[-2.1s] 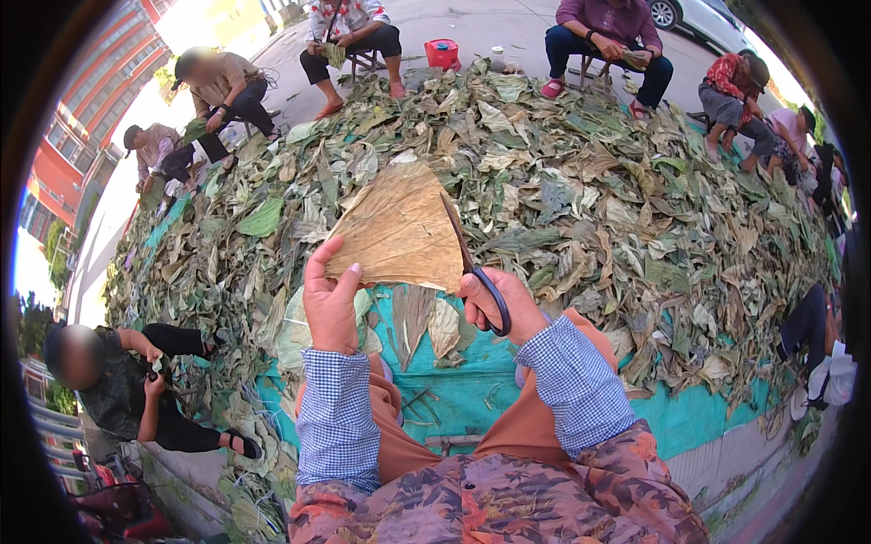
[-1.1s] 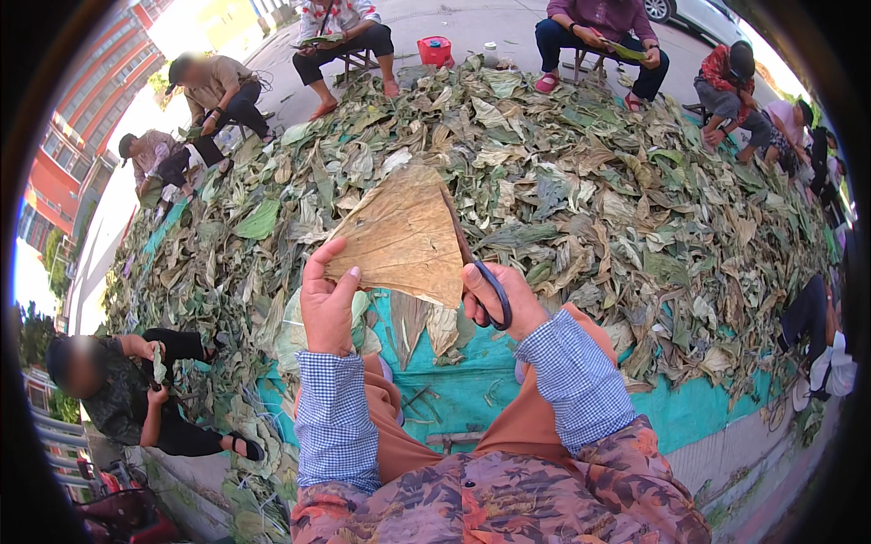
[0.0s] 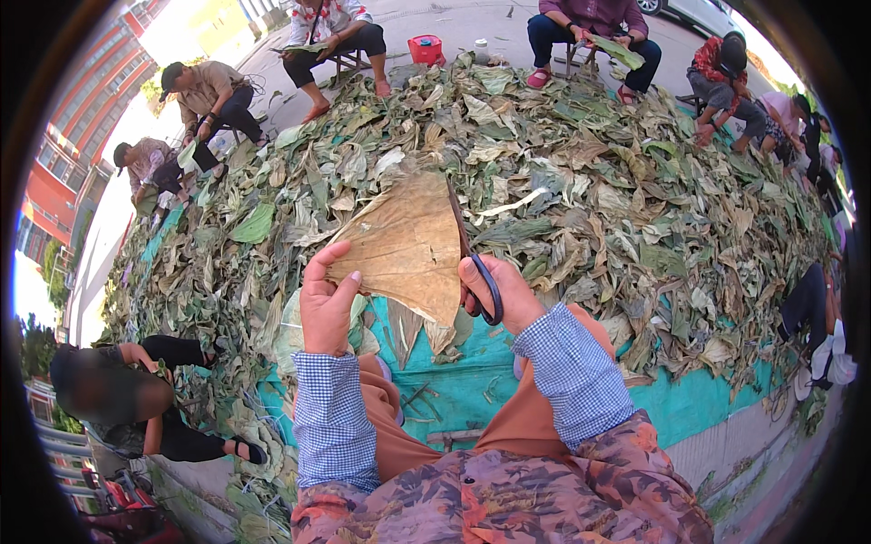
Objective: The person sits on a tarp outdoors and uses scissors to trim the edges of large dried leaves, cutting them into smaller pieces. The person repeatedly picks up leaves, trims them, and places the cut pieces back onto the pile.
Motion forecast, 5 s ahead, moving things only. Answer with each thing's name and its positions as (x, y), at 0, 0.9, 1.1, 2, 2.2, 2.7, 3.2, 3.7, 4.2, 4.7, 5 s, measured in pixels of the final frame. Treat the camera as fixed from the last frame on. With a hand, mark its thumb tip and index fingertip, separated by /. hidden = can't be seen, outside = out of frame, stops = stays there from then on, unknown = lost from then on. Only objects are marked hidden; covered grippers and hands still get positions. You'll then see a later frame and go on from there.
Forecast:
tan folded dried leaf: (407, 248) (408, 257) (398, 249) (338, 228) (341, 224) (343, 221) (343, 220) (345, 218) (356, 227) (364, 224) (363, 221)
dark-handled metal scissors: (468, 253) (472, 251) (478, 242) (438, 277) (440, 276) (441, 275) (441, 276) (440, 277) (443, 275) stops
left hand: (359, 277)/(345, 245) (358, 280)/(348, 248) (350, 274)/(337, 246) (314, 266)/(288, 250) (321, 265)/(296, 248) (322, 264)/(297, 247) (323, 264)/(297, 246) (323, 264)/(298, 246) (330, 264)/(305, 243) stops
right hand: (462, 256)/(462, 287) (462, 257)/(468, 284) (470, 249)/(463, 271) (434, 296)/(437, 301) (436, 292)/(438, 304) (434, 294)/(447, 308) (434, 292)/(446, 308) (433, 294)/(442, 305) (440, 287)/(444, 305) stops

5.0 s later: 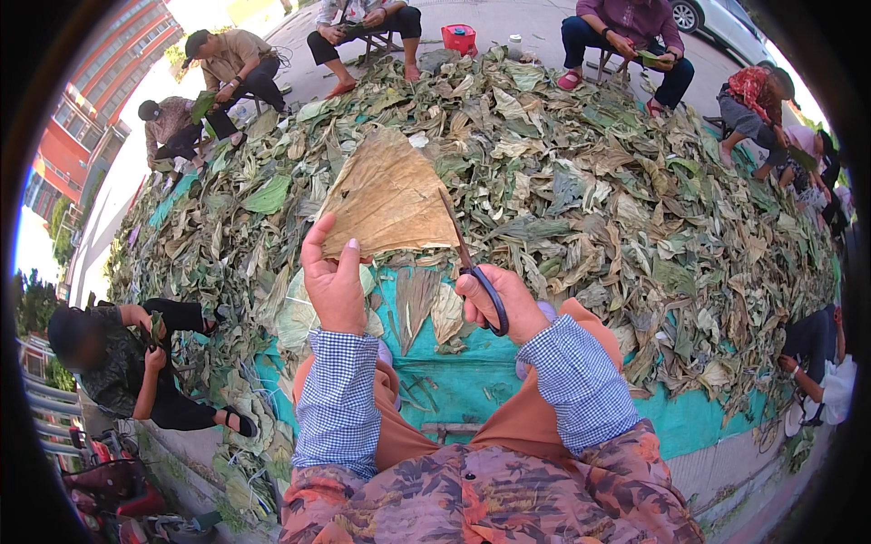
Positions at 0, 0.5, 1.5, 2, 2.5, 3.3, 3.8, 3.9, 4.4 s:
tan folded dried leaf: (388, 200) (392, 203) (404, 214) (417, 221) (418, 218) (424, 232) (425, 232) (426, 231) (434, 243)
dark-handled metal scissors: (467, 261) (468, 262) (472, 259) (480, 250) (481, 250) (485, 249) (486, 247) (489, 248) (495, 244)
left hand: (354, 242)/(330, 216) (355, 243)/(332, 215) (364, 247)/(344, 216) (375, 252)/(359, 218) (375, 252)/(358, 218) (376, 256)/(364, 222) (377, 256)/(364, 222) (378, 255)/(365, 220) (386, 263)/(379, 227)
right hand: (459, 277)/(462, 296) (462, 273)/(461, 295) (468, 267)/(460, 291) (478, 258)/(471, 289) (475, 258)/(474, 288) (480, 256)/(475, 286) (477, 256)/(475, 282) (478, 255)/(474, 282) (493, 244)/(484, 278)

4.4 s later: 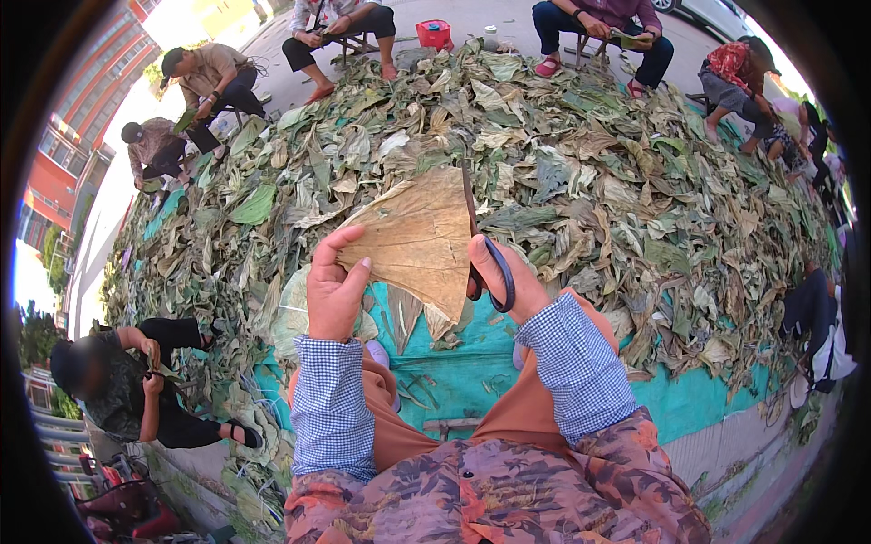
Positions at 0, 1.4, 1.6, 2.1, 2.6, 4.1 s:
tan folded dried leaf: (415, 241) (337, 199) (347, 200) (350, 198) (356, 199) (369, 203)
dark-handled metal scissors: (476, 237) (441, 267) (443, 266) (447, 262) (446, 261) (457, 253)
left hand: (369, 265)/(359, 229) (318, 247)/(290, 229) (329, 247)/(301, 227) (333, 246)/(305, 227) (335, 247)/(308, 224) (355, 246)/(332, 219)
right hand: (473, 237)/(469, 271) (438, 284)/(439, 292) (439, 279)/(440, 292) (439, 276)/(449, 296) (441, 273)/(445, 293) (457, 264)/(455, 278)

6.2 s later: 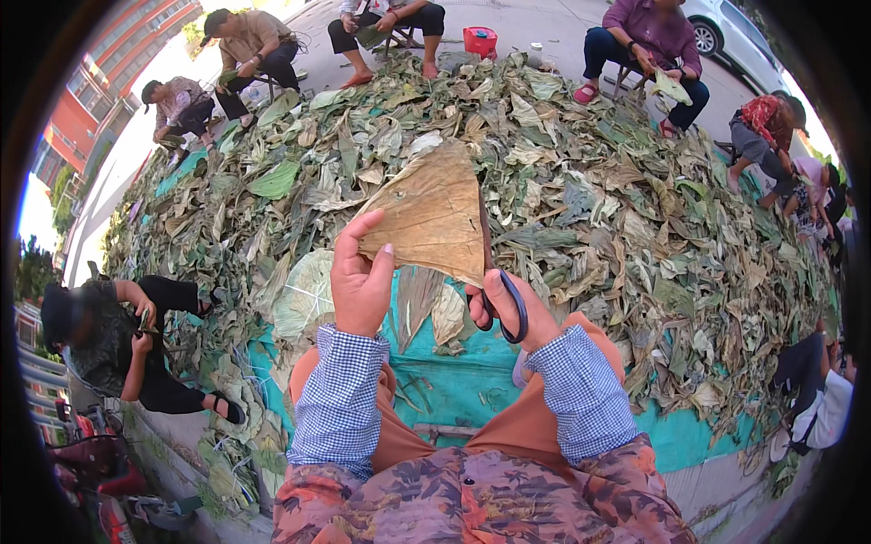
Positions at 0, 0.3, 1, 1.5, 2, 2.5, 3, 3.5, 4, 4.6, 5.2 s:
tan folded dried leaf: (433, 216) (430, 217) (431, 225) (436, 232) (437, 231) (445, 247) (442, 247) (395, 203) (380, 195) (386, 194) (385, 189)
dark-handled metal scissors: (490, 265) (490, 263) (491, 265) (495, 261) (496, 260) (501, 255) (504, 255) (500, 259) (471, 275) stops
left hand: (389, 249)/(376, 212) (387, 248)/(373, 212) (385, 252)/(375, 217) (391, 255)/(385, 219) (390, 255)/(383, 219) (391, 260)/(393, 228) (390, 261)/(389, 227) (363, 242)/(347, 213) (356, 237)/(330, 212) (365, 239)/(341, 213) (352, 234)/(335, 210)
right hand: (491, 269)/(473, 296) (483, 271)/(479, 298) (495, 270)/(479, 295) (493, 267)/(483, 293) (488, 268)/(482, 289) (500, 263)/(488, 285) (493, 263)/(491, 285) (497, 268)/(481, 275) (463, 293)/(463, 299) (467, 287)/(463, 295) (453, 287)/(460, 299)

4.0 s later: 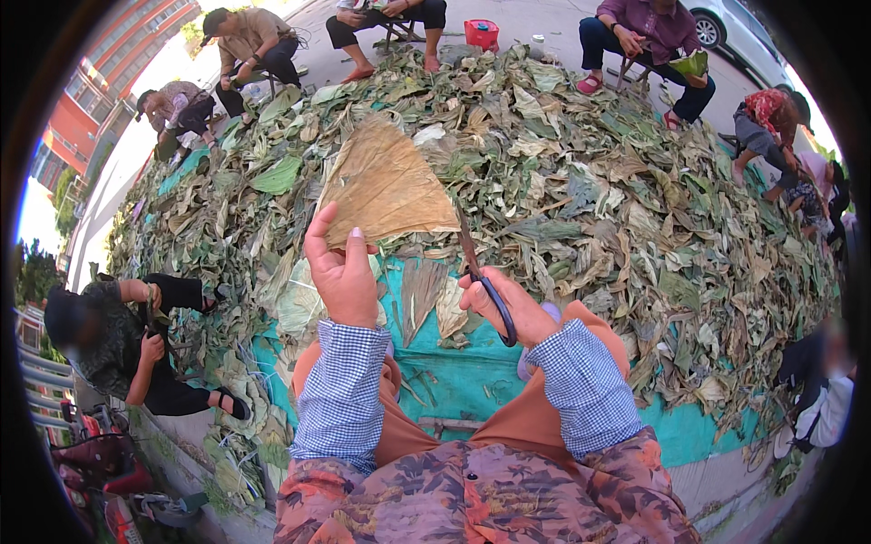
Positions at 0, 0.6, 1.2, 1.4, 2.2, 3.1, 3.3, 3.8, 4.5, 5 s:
dark-handled metal scissors: (474, 267) (474, 263) (469, 268) (470, 265) (461, 266) (458, 269) (462, 266) (463, 266) (447, 274) (452, 271)
left hand: (356, 230)/(330, 206) (366, 232)/(342, 206) (353, 228)/(336, 203) (353, 226)/(335, 202) (341, 228)/(324, 206) (357, 230)/(341, 207) (358, 230)/(343, 206) (360, 229)/(343, 206) (345, 228)/(324, 208) (367, 231)/(349, 208)
right hand: (466, 285)/(466, 291) (470, 279)/(466, 288) (455, 279)/(463, 291) (454, 278)/(465, 293) (447, 286)/(462, 290) (444, 292)/(460, 291) (449, 288)/(461, 298) (451, 288)/(463, 300) (437, 304)/(455, 296) (440, 295)/(458, 293)

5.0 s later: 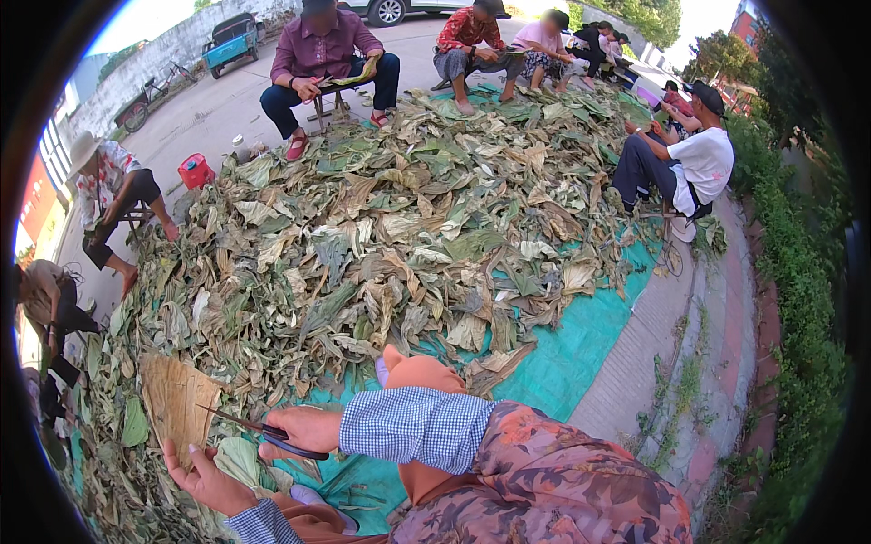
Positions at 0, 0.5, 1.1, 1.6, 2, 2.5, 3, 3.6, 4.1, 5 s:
tan folded dried leaf: (176, 400) (176, 401) (175, 401) (175, 402) (175, 403) (176, 402) (163, 420) (185, 408) (181, 410) (190, 398)
left hand: (189, 448)/(169, 440) (188, 449)/(168, 440) (189, 449)/(170, 441) (189, 449)/(170, 441) (189, 449)/(169, 440) (187, 450)/(166, 443) (184, 455)/(162, 456) (209, 435)/(182, 431) (205, 444)/(177, 440) (207, 442)/(180, 435)
right hand: (262, 455)/(281, 436) (262, 455)/(279, 437) (263, 456)/(281, 437) (263, 457)/(281, 438) (263, 458)/(280, 438) (269, 458)/(287, 437) (274, 449)/(281, 430) (274, 437)/(278, 432) (274, 441)/(282, 435) (266, 443)/(282, 443)

